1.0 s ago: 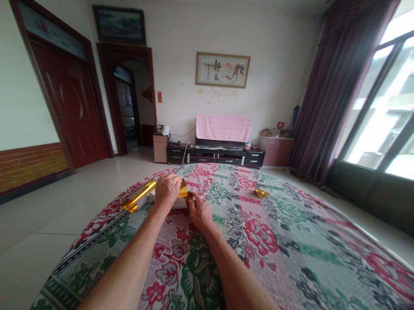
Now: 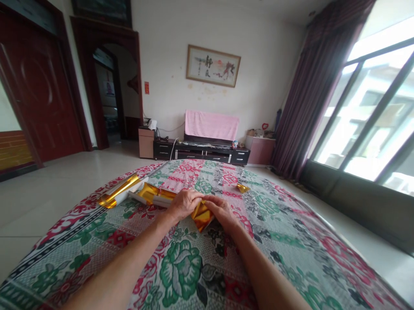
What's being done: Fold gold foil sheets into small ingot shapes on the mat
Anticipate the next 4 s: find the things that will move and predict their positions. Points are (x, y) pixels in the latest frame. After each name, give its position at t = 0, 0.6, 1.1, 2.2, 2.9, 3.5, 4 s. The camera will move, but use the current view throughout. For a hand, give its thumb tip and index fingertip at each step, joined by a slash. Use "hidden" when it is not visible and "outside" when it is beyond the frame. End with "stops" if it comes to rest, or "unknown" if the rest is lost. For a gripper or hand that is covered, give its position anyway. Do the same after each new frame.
gold foil sheet with white backing: (202, 214) (208, 206) (212, 189) (222, 200) stops
left hand: (200, 198)/(206, 197) (206, 197)/(205, 196) (207, 190)/(209, 188) (219, 196)/(218, 196) (218, 196)/(214, 189) (216, 193)/(217, 196) (217, 193)/(216, 197)
right hand: (207, 201)/(204, 198) (215, 198)/(215, 191) (227, 192)/(224, 190) (228, 193)/(221, 190) (224, 196)/(223, 191) (227, 194)/(224, 191) (228, 194)/(225, 192)

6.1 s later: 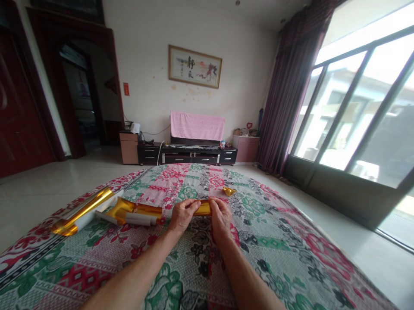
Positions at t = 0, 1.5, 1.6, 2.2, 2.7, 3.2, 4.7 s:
right hand: (212, 201)/(210, 200) (207, 202)/(204, 204) (206, 203)/(204, 204) (207, 202)/(203, 203) (205, 203)/(202, 203) (204, 205)/(204, 203) (206, 206)/(201, 210)

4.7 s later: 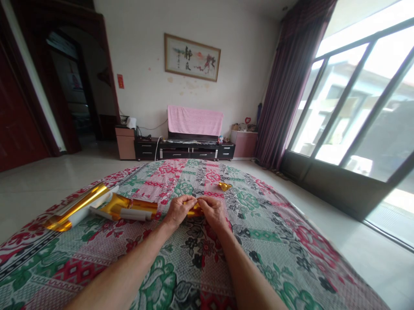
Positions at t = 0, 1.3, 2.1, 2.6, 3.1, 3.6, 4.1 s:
gold foil sheet with white backing: (195, 208) (195, 200) (195, 197) (194, 197) (196, 197) (199, 197) (200, 197)
left hand: (196, 200)/(197, 203) (201, 205)/(191, 185) (201, 204)/(199, 204) (201, 205)/(200, 208) (202, 205)/(199, 208) (200, 203)/(200, 208) (195, 201)/(200, 204)
right hand: (201, 201)/(196, 205) (204, 196)/(200, 195) (205, 194)/(201, 193) (204, 194)/(200, 192) (205, 194)/(202, 193) (209, 193)/(206, 192) (209, 193)/(206, 192)

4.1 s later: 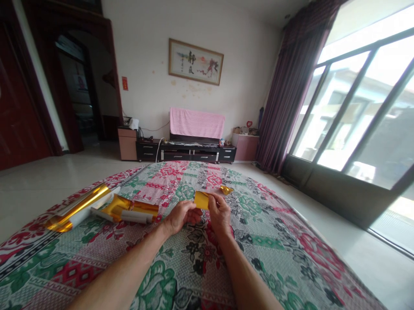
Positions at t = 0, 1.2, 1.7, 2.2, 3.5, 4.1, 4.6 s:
left hand: (197, 204)/(201, 207) (198, 203)/(198, 200) (198, 202)/(195, 193) stops

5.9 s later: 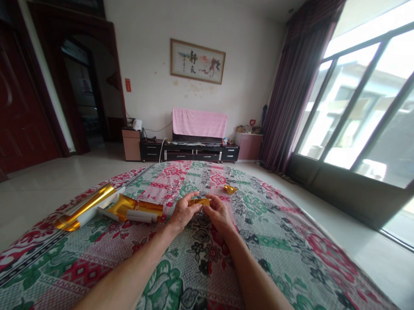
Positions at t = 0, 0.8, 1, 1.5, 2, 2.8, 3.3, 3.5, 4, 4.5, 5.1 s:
left hand: (202, 204)/(199, 192) (200, 207)/(202, 196) (200, 207)/(203, 197) (199, 207)/(203, 197) (199, 204)/(202, 197) (197, 209)/(201, 193) (197, 202)/(194, 190) (202, 203)/(200, 196) (198, 201)/(198, 201) (199, 202)/(201, 199) (198, 204)/(202, 199)
right hand: (204, 206)/(206, 197) (212, 205)/(210, 202) (215, 200)/(210, 200) (214, 203)/(211, 202) (210, 209)/(207, 203) (205, 206)/(202, 208) (206, 207)/(203, 202) (206, 201)/(205, 199) (206, 200)/(203, 197) (207, 203)/(204, 202) (209, 204)/(206, 203)

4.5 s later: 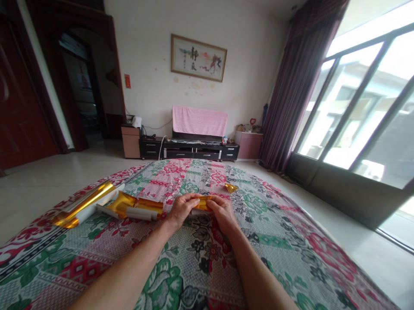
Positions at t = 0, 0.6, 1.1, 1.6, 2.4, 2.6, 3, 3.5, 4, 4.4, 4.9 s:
right hand: (208, 201)/(204, 200) (209, 202)/(207, 201) (210, 199)/(206, 197) (210, 195)/(203, 198) (211, 196)/(205, 199) (212, 195)/(204, 199) (208, 198)/(203, 199) (207, 200)/(203, 210) (208, 199)/(201, 203) stops

